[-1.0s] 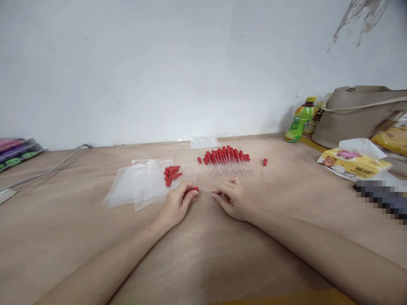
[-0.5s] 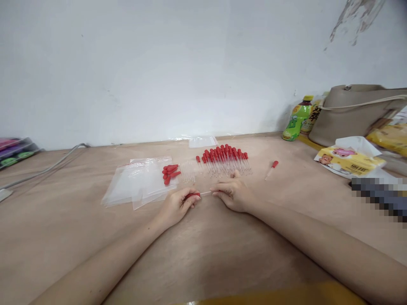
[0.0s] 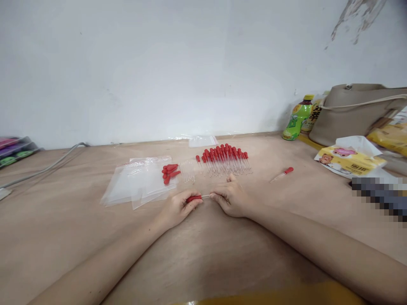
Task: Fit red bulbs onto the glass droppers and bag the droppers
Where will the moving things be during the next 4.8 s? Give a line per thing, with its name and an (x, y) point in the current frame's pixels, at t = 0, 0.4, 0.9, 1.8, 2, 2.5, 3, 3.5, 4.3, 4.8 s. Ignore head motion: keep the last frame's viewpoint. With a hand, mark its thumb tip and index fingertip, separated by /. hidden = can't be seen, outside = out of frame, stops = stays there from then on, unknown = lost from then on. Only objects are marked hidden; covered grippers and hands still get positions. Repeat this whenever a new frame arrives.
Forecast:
glass dropper with red bulb: (283, 175) (283, 175) (257, 171) hidden hidden hidden hidden hidden hidden hidden
red rubber bulb: (195, 198) (196, 199) (191, 193) (182, 185) (182, 183) (183, 179) (200, 157) hidden hidden hidden
glass dropper tube: (208, 196) (208, 198) (212, 195) (202, 195) (199, 197) (197, 194) (207, 168) hidden hidden hidden
red rubber bulb: hidden hidden hidden hidden hidden hidden hidden hidden (169, 176) (186, 181)
glass dropper tube: hidden hidden hidden hidden hidden hidden hidden hidden (202, 172) (210, 186)
left hand: (200, 201)/(201, 198) (202, 202)/(203, 199) (199, 197)/(199, 195) (193, 185)/(185, 182) (192, 185)/(184, 181) (191, 181)/(182, 179) (189, 180)/(180, 176) (193, 187)/(186, 179) (172, 176)/(172, 173) (181, 185)/(184, 182)
right hand: (213, 195)/(216, 201) (211, 195)/(217, 205) (264, 196)/(260, 182) (218, 157)/(212, 160) (214, 158)/(210, 160) (211, 163)/(208, 163) (207, 172)/(205, 164) (222, 154)/(221, 153) (205, 173)/(206, 174) (215, 190)/(221, 186)

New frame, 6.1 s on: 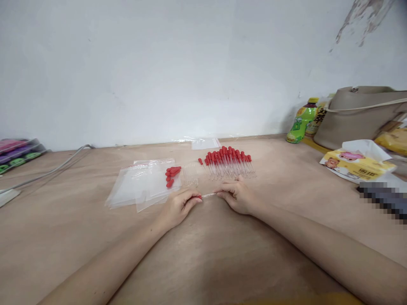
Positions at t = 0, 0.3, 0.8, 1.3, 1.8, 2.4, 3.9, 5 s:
red rubber bulb: (198, 197) (195, 194) (198, 196) (199, 200) (198, 195) (204, 160) hidden hidden
glass dropper tube: (210, 195) (210, 192) (212, 193) (212, 197) (211, 195) (208, 169) hidden hidden
red rubber bulb: hidden hidden hidden hidden (169, 184) (169, 184) (194, 196) (196, 192)
left hand: (200, 198)/(202, 198) (200, 196)/(201, 193) (200, 200)/(204, 195) (202, 203)/(205, 200) (201, 199)/(204, 195) (195, 194)/(195, 196) (194, 198)/(199, 191) (198, 195)/(201, 193)
right hand: (220, 193)/(214, 196) (220, 191)/(216, 192) (222, 192)/(217, 195) (218, 196)/(219, 199) (215, 195)/(216, 197) (208, 166)/(213, 173) (215, 195)/(225, 189) (216, 192)/(216, 196)

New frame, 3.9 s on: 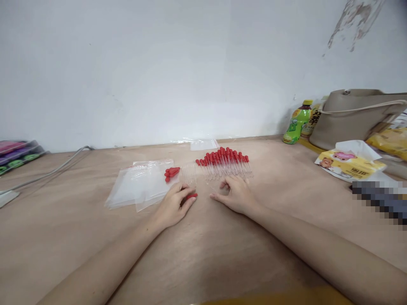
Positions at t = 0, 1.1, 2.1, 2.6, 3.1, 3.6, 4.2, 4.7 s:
glass dropper tube: (212, 194) (207, 192) (208, 195) (210, 197) (210, 192) (212, 168) hidden hidden
left hand: (193, 198)/(197, 191) (196, 195)/(199, 193) (199, 200)/(200, 194) (201, 203)/(202, 200) (197, 196)/(197, 184) (196, 196)/(199, 196) (177, 177)/(177, 168) (179, 181)/(183, 173)
right hand: (213, 195)/(223, 189) (214, 191)/(214, 195) (214, 196)/(214, 197) (214, 195)/(218, 201) (216, 191)/(215, 193) (209, 167)/(214, 174) (196, 170)/(202, 173) (207, 182)/(211, 187)

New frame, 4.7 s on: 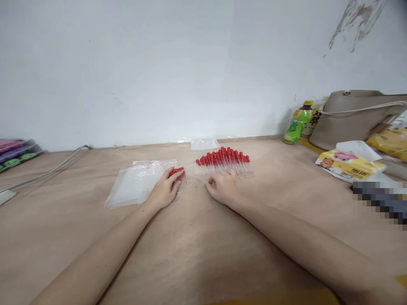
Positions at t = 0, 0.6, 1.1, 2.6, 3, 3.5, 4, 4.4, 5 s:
red rubber bulb: (179, 176) (186, 178) (188, 176) (200, 198) (199, 197) (199, 199) (202, 194) (222, 158) hidden
glass dropper tube: (202, 179) (216, 193) (214, 195) (212, 197) (213, 196) (212, 199) (214, 195) (226, 169) hidden
left hand: (180, 181)/(183, 172) (181, 179)/(182, 175) (182, 181)/(186, 179) (204, 200)/(206, 199) (203, 200)/(205, 198) (204, 203)/(206, 201) (201, 198)/(202, 189) (201, 197)/(202, 197) (201, 198)/(203, 197)
right hand: (208, 182)/(211, 187) (218, 196)/(221, 194) (221, 193)/(223, 195) (219, 195)/(216, 199) (221, 194)/(219, 197) (217, 196)/(219, 203) (220, 194)/(221, 197) (226, 165)/(226, 173) (210, 164)/(214, 169)

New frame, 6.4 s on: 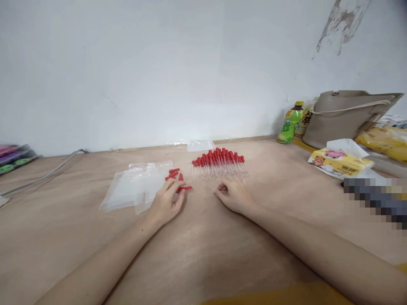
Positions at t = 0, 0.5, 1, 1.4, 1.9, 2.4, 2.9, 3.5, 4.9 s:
red rubber bulb: (186, 188) (190, 191) (192, 191) (195, 197) (194, 200) (194, 201) (211, 166) hidden hidden
glass dropper tube: (213, 190) (210, 187) (205, 190) (207, 195) (208, 198) (206, 199) (222, 181) hidden hidden
red rubber bulb: hidden (180, 178) (180, 178) (180, 178) (180, 178) (180, 178) (180, 178) (180, 178) (186, 189)
left hand: (182, 191)/(188, 186) (192, 192)/(194, 193) (193, 191)/(196, 193) (197, 198)/(199, 200) (199, 202)/(201, 201) (199, 202)/(201, 201) (195, 197)/(199, 193) (194, 197)/(199, 193) (188, 189)/(190, 188)
right hand: (216, 191)/(220, 192) (218, 186)/(216, 189) (213, 192)/(209, 194) (214, 192)/(210, 195) (214, 195)/(213, 200) (209, 197)/(211, 206) (216, 176)/(219, 183) (201, 163)/(205, 168) (218, 194)/(219, 195)

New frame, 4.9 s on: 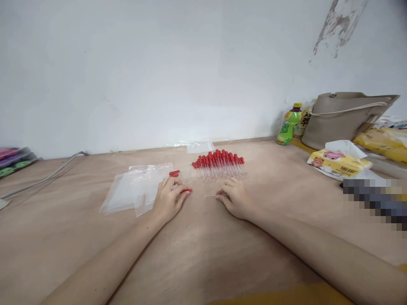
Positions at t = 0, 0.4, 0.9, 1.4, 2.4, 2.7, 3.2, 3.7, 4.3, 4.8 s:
red rubber bulb: (187, 191) (197, 198) (198, 201) (197, 201) (196, 204) (197, 207) (196, 202) (210, 159) hidden hidden
glass dropper tube: (212, 196) (209, 197) (208, 200) (207, 199) (209, 203) (209, 205) (207, 202) (215, 170) hidden hidden
left hand: (188, 192)/(190, 190) (197, 200)/(199, 199) (199, 203)/(203, 203) (200, 204)/(202, 200) (200, 206)/(203, 205) (201, 209)/(204, 208) (201, 205)/(203, 202) (199, 201)/(199, 201) (199, 201)/(199, 201) (172, 184)/(173, 182)
right hand: (218, 196)/(219, 197) (217, 196)/(216, 199) (215, 200)/(208, 202) (214, 199)/(209, 199) (214, 202)/(215, 207) (212, 205)/(217, 212) (210, 202)/(216, 212) (214, 171)/(219, 178) (198, 169)/(201, 171) (193, 178)/(197, 180)

